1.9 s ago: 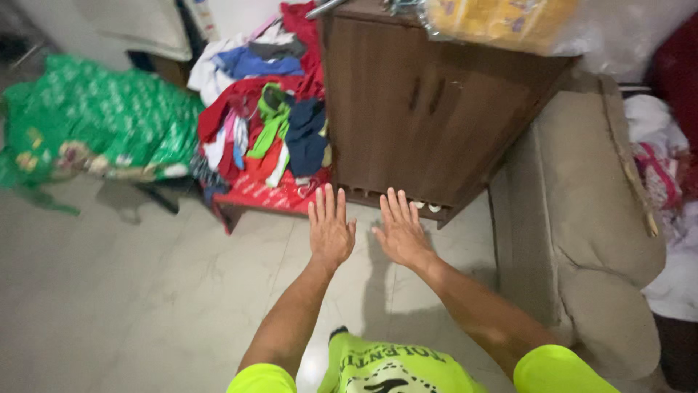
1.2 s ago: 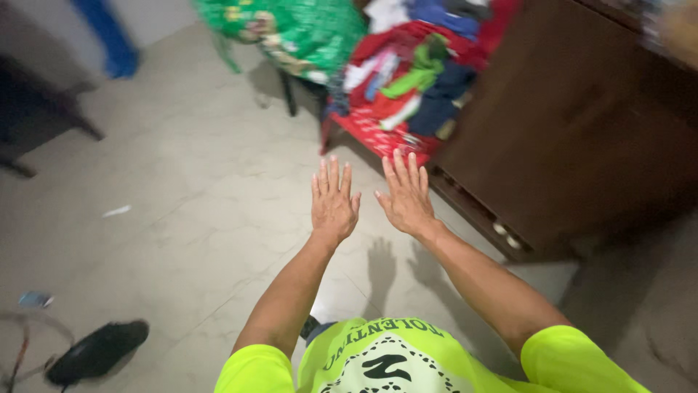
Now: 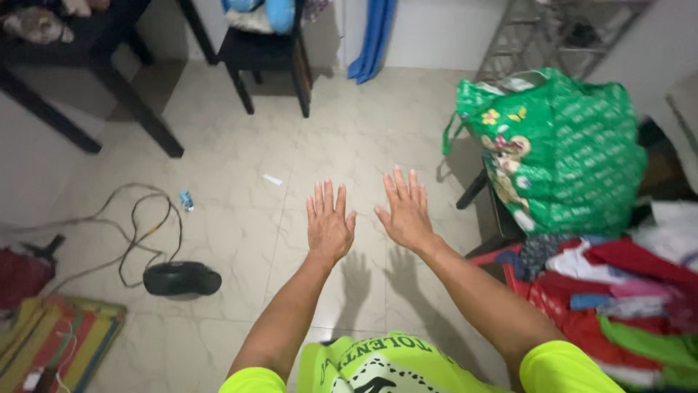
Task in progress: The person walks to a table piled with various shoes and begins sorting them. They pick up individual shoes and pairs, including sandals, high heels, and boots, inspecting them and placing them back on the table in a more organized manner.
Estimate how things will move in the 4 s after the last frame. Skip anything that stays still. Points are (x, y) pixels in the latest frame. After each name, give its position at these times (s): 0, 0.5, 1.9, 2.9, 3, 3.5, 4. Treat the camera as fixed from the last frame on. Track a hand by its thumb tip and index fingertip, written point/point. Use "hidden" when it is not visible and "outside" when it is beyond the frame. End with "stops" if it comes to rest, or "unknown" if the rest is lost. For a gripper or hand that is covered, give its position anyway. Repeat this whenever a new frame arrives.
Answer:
left hand: (354, 215)/(341, 187) (278, 147)/(261, 125) (199, 20)/(181, 4) outside outside outside outside
right hand: (377, 211)/(388, 177) (290, 144)/(293, 113) (208, 16)/outside outside outside outside outside

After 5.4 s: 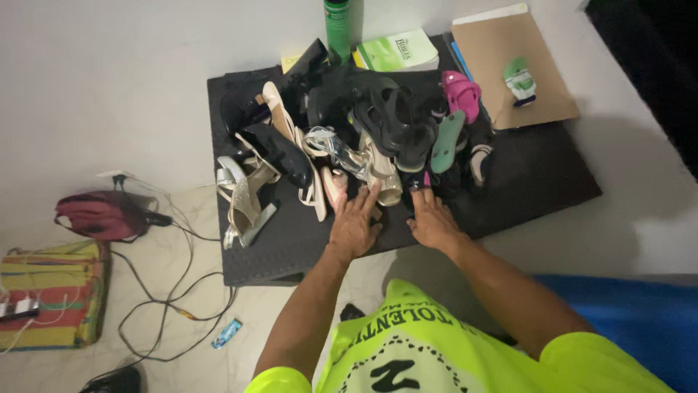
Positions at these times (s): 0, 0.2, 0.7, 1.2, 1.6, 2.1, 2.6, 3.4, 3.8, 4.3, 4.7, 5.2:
black Mary Jane shoe: (390, 115) (390, 115) (390, 115) (390, 115) (390, 115) (390, 115) (402, 116) (413, 135) (401, 141) (374, 166) (388, 160) (389, 174)
left hand: (380, 230)/(375, 185) (384, 229)/(375, 184) (392, 227)/(378, 184) (392, 227)/(378, 184) (394, 228)/(378, 184) (392, 233)/(379, 185) (399, 241)/(379, 185) (398, 238)/(379, 183) (403, 209)/(382, 180) (404, 190)/(386, 173) (408, 198)/(403, 179) (382, 191)/(385, 181)
right hand: (410, 224)/(414, 190) (410, 226)/(415, 189) (418, 228)/(418, 190) (423, 227)/(418, 194) (423, 225)/(419, 193) (415, 205)/(420, 193) (406, 158)/(418, 139) (423, 174)/(434, 171) (422, 185)/(429, 176) (419, 214)/(427, 179) (416, 199)/(423, 163) (414, 194)/(415, 168)

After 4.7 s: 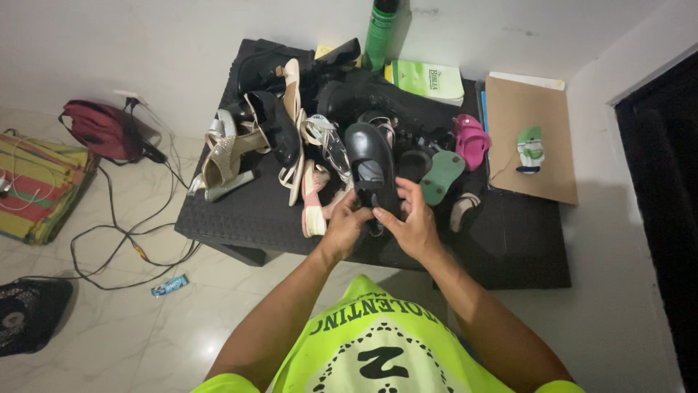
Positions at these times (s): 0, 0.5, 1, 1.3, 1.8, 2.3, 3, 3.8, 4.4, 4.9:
black Mary Jane shoe: (372, 169) (369, 184) (374, 180) (380, 182) (381, 181) (380, 172) (383, 172) (385, 181) (384, 184) (392, 187)
left hand: (374, 210)/(376, 190) (353, 195)/(360, 187) (355, 186)/(357, 181) (368, 208)/(361, 175) (381, 213)/(365, 174) (387, 214)/(357, 171) (387, 208)/(370, 173) (365, 191)/(369, 177) (378, 201)/(368, 172) (381, 203)/(379, 171)
right hand: (378, 212)/(399, 181) (380, 208)/(392, 184) (373, 204)/(381, 182) (384, 206)/(390, 190) (387, 204)/(392, 186) (398, 199)/(403, 182) (410, 192)/(417, 189) (408, 192)/(413, 187) (393, 203)/(407, 166) (424, 176)/(419, 172)

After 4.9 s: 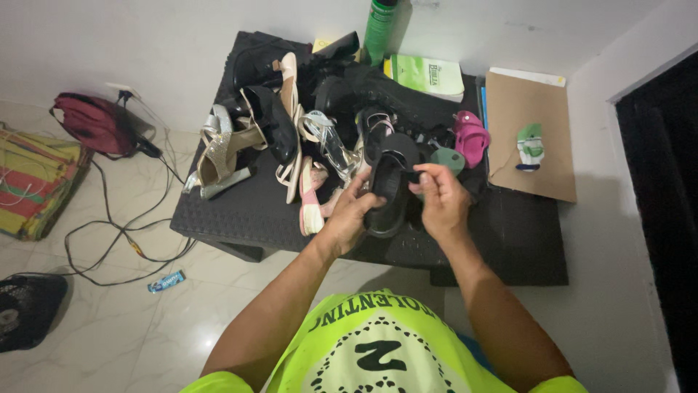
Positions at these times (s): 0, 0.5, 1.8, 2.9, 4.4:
black Mary Jane shoe: (390, 186) (402, 197) (400, 162) (393, 166) (424, 174)
left hand: (380, 202)/(378, 169) (389, 212)/(387, 190) (346, 167)/(377, 178) (390, 174)/(401, 160) (405, 205)/(408, 145)
right hand: (423, 175)/(419, 171) (420, 171)/(415, 163) (419, 179)/(421, 179) (416, 180)/(412, 193) (445, 167)/(417, 152)

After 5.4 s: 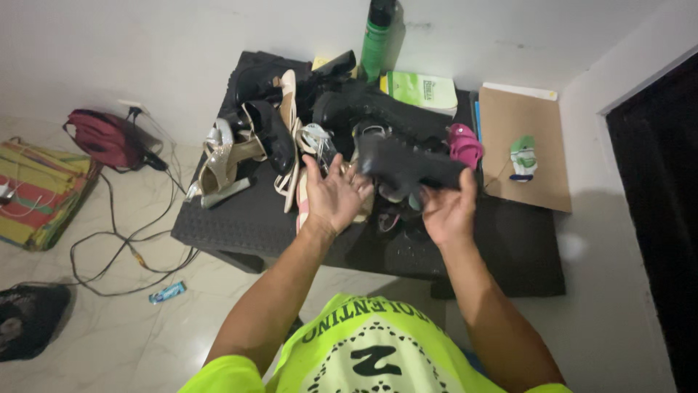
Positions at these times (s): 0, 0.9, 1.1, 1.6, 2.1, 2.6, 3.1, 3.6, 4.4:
black Mary Jane shoe: (409, 166) (410, 155) (396, 168) (389, 174) (378, 179) (383, 182) (383, 183) (376, 181) (295, 179)
left hand: (301, 159)/(342, 153) (399, 193)/(399, 186) (404, 200)/(403, 186) (399, 195)/(388, 183) (384, 190)/(382, 186) (388, 185)/(387, 187) (387, 186)/(387, 188) (381, 199)/(378, 189) (308, 212)/(298, 189)
right hand: (465, 174)/(442, 163) (417, 182)/(423, 150) (419, 180)/(424, 149) (414, 173)/(415, 167) (407, 174)/(409, 167) (408, 189)/(409, 180) (406, 196)/(404, 183) (398, 196)/(401, 186) (377, 188)/(375, 182)

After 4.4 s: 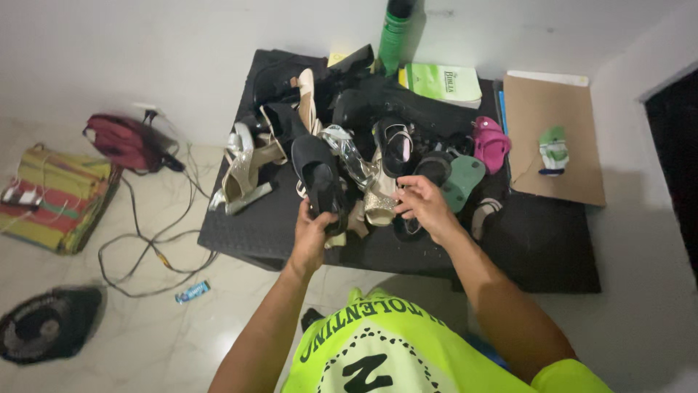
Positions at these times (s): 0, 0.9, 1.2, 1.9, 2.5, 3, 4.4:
black Mary Jane shoe: (318, 183) (339, 143) stops
black lace-up boot: (400, 114) (404, 103) (396, 106) (394, 108) (396, 120) (402, 97) (556, 135)
left hand: (333, 218)/(321, 193) (357, 174)/(337, 155) (352, 173)/(338, 156) (349, 175)/(337, 158) (350, 172)/(337, 157) (351, 173)/(340, 158) (350, 175)/(343, 159)
right hand: (403, 190)/(399, 182) (452, 120)/(460, 104) (439, 119)/(453, 100) (443, 93)/(430, 86) (411, 113)/(402, 104) (420, 97)/(415, 97) (534, 159)/(521, 172)

